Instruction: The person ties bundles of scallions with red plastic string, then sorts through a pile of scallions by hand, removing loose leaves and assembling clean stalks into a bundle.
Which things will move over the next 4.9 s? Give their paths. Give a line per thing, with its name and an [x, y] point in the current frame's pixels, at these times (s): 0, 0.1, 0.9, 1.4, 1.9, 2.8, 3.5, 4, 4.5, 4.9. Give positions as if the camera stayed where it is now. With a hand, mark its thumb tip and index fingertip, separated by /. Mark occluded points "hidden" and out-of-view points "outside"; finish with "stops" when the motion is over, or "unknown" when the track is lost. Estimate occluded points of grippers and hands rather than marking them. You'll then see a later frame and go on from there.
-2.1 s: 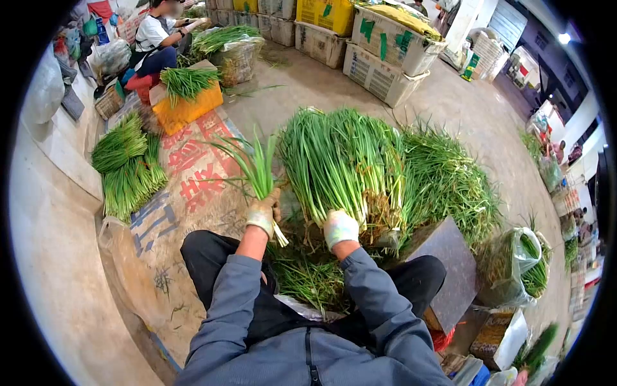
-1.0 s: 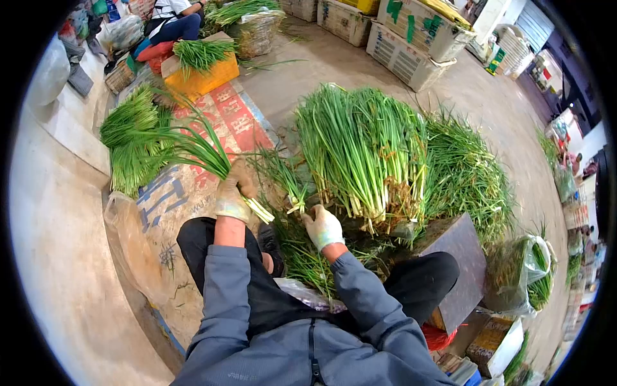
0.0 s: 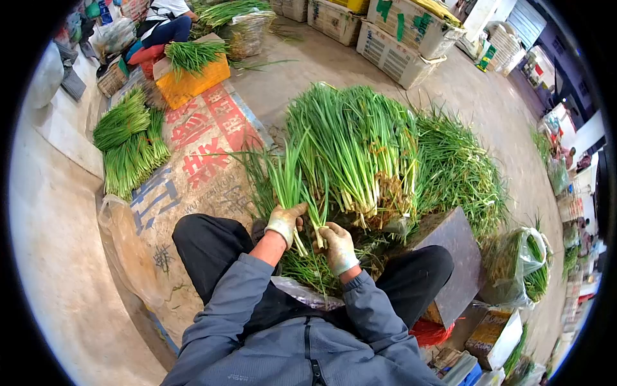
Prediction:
bunch of green scallions: [286, 189] [283, 188] [274, 172] [225, 166] [270, 182] [231, 168] [257, 174] [254, 173] [258, 172] [275, 174]
left hand: [305, 204]/[296, 206] [302, 200]/[292, 202] [288, 198]/[289, 181] [251, 178]/[248, 174] [290, 196]/[284, 197] [258, 177]/[249, 171] [276, 189]/[278, 187] [273, 189]/[276, 187] [279, 187]/[278, 184] [291, 194]/[294, 193]
right hand: [323, 229]/[319, 226] [326, 231]/[320, 231] [306, 223]/[302, 220] [342, 222]/[332, 219] [306, 234]/[304, 232] [319, 256]/[322, 252] [297, 229]/[296, 220] [307, 236]/[308, 232] [299, 224]/[302, 214] [291, 221]/[292, 218]

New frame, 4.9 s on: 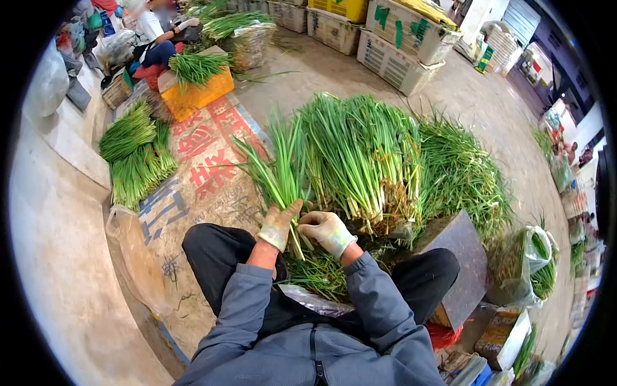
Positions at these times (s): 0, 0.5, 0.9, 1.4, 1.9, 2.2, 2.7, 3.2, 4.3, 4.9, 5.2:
bunch of green scallions: [283, 183] [276, 185] [285, 176] [304, 176] [339, 180] [341, 182] [335, 185] [321, 188] [242, 171] [326, 178] [320, 172]
left hand: [299, 202]/[302, 201] [291, 197]/[290, 195] [304, 191]/[301, 189] [320, 192]/[319, 193] [359, 205]/[350, 199] [358, 208]/[349, 199] [349, 209]/[348, 198] [335, 204]/[331, 199] [275, 178]/[270, 174] [351, 202]/[349, 200] [342, 198]/[336, 187]
right hand: [300, 228]/[301, 225] [335, 264]/[331, 262] [361, 210]/[366, 203] [374, 189]/[374, 189] [369, 214]/[366, 211] [377, 217]/[374, 218] [350, 221]/[346, 224] [343, 217]/[345, 219] [352, 257]/[355, 246] [380, 215]/[381, 211] [344, 255]/[349, 251]

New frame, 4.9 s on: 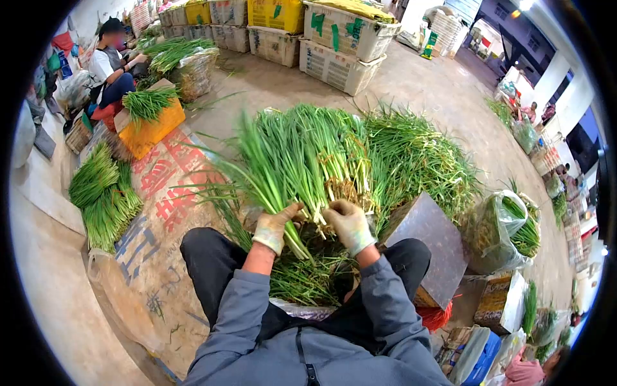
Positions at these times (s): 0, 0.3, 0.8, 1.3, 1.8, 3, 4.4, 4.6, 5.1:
bunch of green scallions: [268, 188] [258, 184] [229, 189] [226, 191] [261, 196] [247, 191] [270, 199] [243, 196] [196, 196]
left hand: [295, 206]/[294, 205] [283, 204]/[277, 195] [247, 199]/[253, 196] [249, 195]/[243, 194] [284, 212]/[278, 208] [273, 217]/[266, 210] [290, 220]/[282, 214] [271, 211]/[258, 200] [217, 208]/[216, 195]
right hand: [324, 212]/[327, 209] [302, 257]/[306, 253] [315, 208]/[320, 207] [323, 288]/[323, 283] [312, 238]/[319, 239] [299, 239]/[306, 246] [305, 232]/[304, 232] [317, 233]/[313, 231] [319, 237]/[330, 237]

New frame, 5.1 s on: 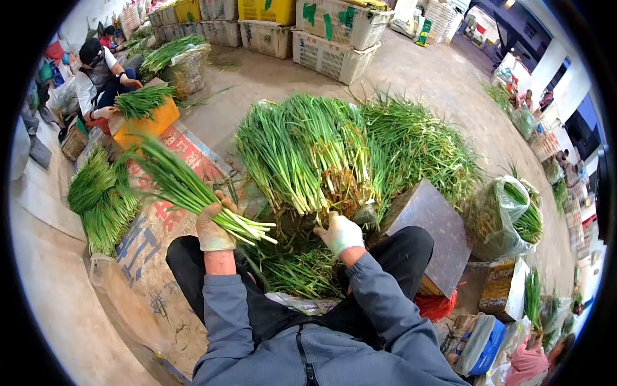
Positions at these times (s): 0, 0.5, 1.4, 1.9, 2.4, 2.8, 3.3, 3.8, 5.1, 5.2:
bunch of green scallions: [191, 193] [212, 179] [261, 189] [254, 192] [215, 189] [232, 186] [247, 178] [402, 186] [446, 245] [440, 247]
left hand: [212, 204]/[211, 191] [243, 199]/[238, 191] [283, 214]/[273, 200] [278, 217]/[270, 205] [242, 200]/[234, 189] [258, 202]/[250, 186] [270, 203]/[271, 188] [360, 247]/[359, 212] [438, 253]/[422, 238] [439, 266]/[424, 254]
right hand: [319, 229]/[330, 228] [299, 222]/[308, 215] [293, 249]/[299, 242] [286, 225]/[286, 227] [319, 280]/[320, 276] [282, 245]/[286, 230] [314, 263]/[317, 256] [375, 210]/[376, 201] [438, 246]/[435, 255] [432, 247]/[428, 255]

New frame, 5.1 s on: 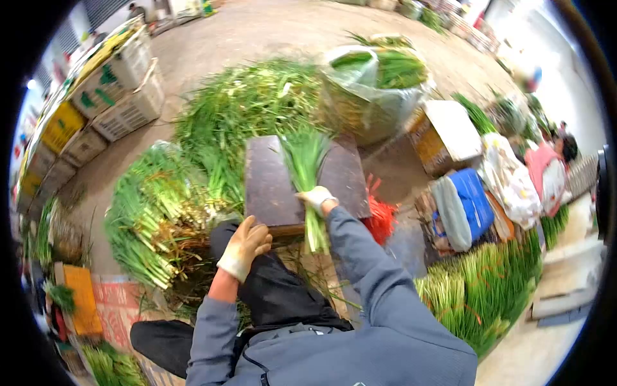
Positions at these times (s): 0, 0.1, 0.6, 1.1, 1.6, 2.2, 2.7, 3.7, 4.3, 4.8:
bunch of green scallions: [307, 183] [300, 191] [282, 201] [278, 202] [262, 203] [248, 202] [253, 204] [258, 207] [316, 169] [314, 173]
red plastic string: hidden hidden hidden hidden [395, 234] [308, 214] [306, 196] [303, 191] stops
left hand: [264, 230]/[251, 220] [297, 225]/[283, 219] [295, 237]/[294, 230] [292, 241]/[290, 233] [277, 233]/[280, 214] [264, 236]/[265, 215] [266, 234]/[267, 215] [279, 238]/[276, 224] [163, 264]/[154, 256] [154, 291]/[157, 290]
right hand: [295, 195]/[306, 200] [290, 201]/[299, 207] [394, 228]/[396, 226] [399, 229]/[402, 229] [400, 230]/[396, 233] [290, 204]/[286, 210] [294, 200]/[303, 204] [304, 204]/[308, 184] [304, 189]/[322, 166] [160, 279]/[162, 274]

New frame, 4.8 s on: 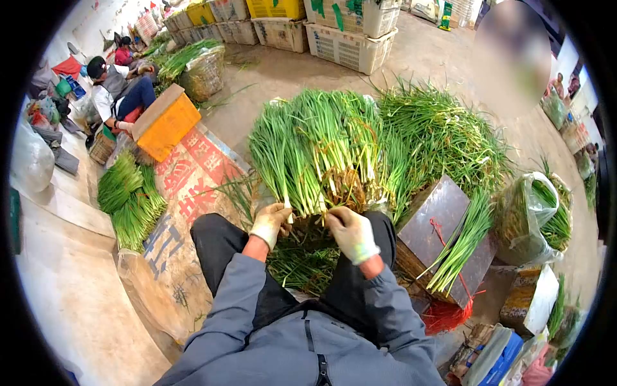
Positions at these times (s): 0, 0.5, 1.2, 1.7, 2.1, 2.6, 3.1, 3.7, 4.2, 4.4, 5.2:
small bunch of green scallions: [281, 188] [273, 194] [284, 200] [212, 198] [233, 200] [236, 201] [241, 198] [250, 201] [258, 194] [239, 195] [253, 186]
left hand: [289, 209]/[290, 210] [275, 223]/[279, 225] [275, 264]/[267, 245] [224, 199]/[229, 196] [259, 209]/[259, 212] [260, 213]/[261, 215] [261, 217]/[257, 205] [260, 211]/[261, 207] [276, 206]/[272, 198] [257, 206]/[252, 198] [267, 199]/[270, 196]
right hand: [328, 216]/[330, 212] [273, 200]/[270, 200] [277, 208]/[283, 198] [278, 251]/[277, 251] [275, 239]/[278, 233] [271, 250]/[278, 239] [274, 238]/[279, 232] [291, 254]/[288, 245] [300, 239]/[303, 235] [305, 232]/[310, 231] [295, 206]/[306, 205]

